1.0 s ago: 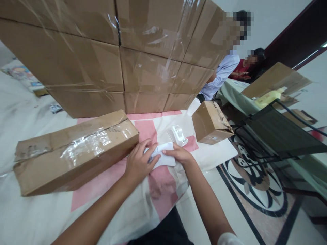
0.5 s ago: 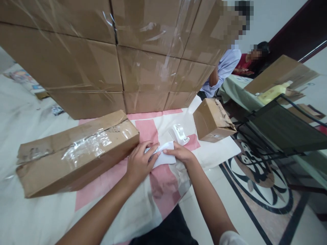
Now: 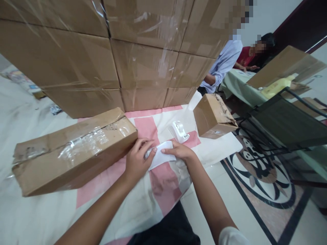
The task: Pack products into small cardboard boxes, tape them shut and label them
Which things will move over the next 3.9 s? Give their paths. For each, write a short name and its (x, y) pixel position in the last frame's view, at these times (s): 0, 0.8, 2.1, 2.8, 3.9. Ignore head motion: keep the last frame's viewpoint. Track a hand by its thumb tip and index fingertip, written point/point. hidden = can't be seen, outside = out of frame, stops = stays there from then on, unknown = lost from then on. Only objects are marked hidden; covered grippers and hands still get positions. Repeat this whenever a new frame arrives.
white label sheet: (161, 154) (160, 156) (163, 145) (155, 143) (147, 115)
left hand: (154, 149)/(155, 143) (150, 146)/(150, 150) (153, 154)/(157, 144) (156, 150)/(156, 136) (155, 150)/(157, 139)
right hand: (161, 152)/(161, 153) (161, 152)/(161, 153) (166, 138)/(163, 138) (154, 144)/(151, 134) (139, 121)/(139, 113)

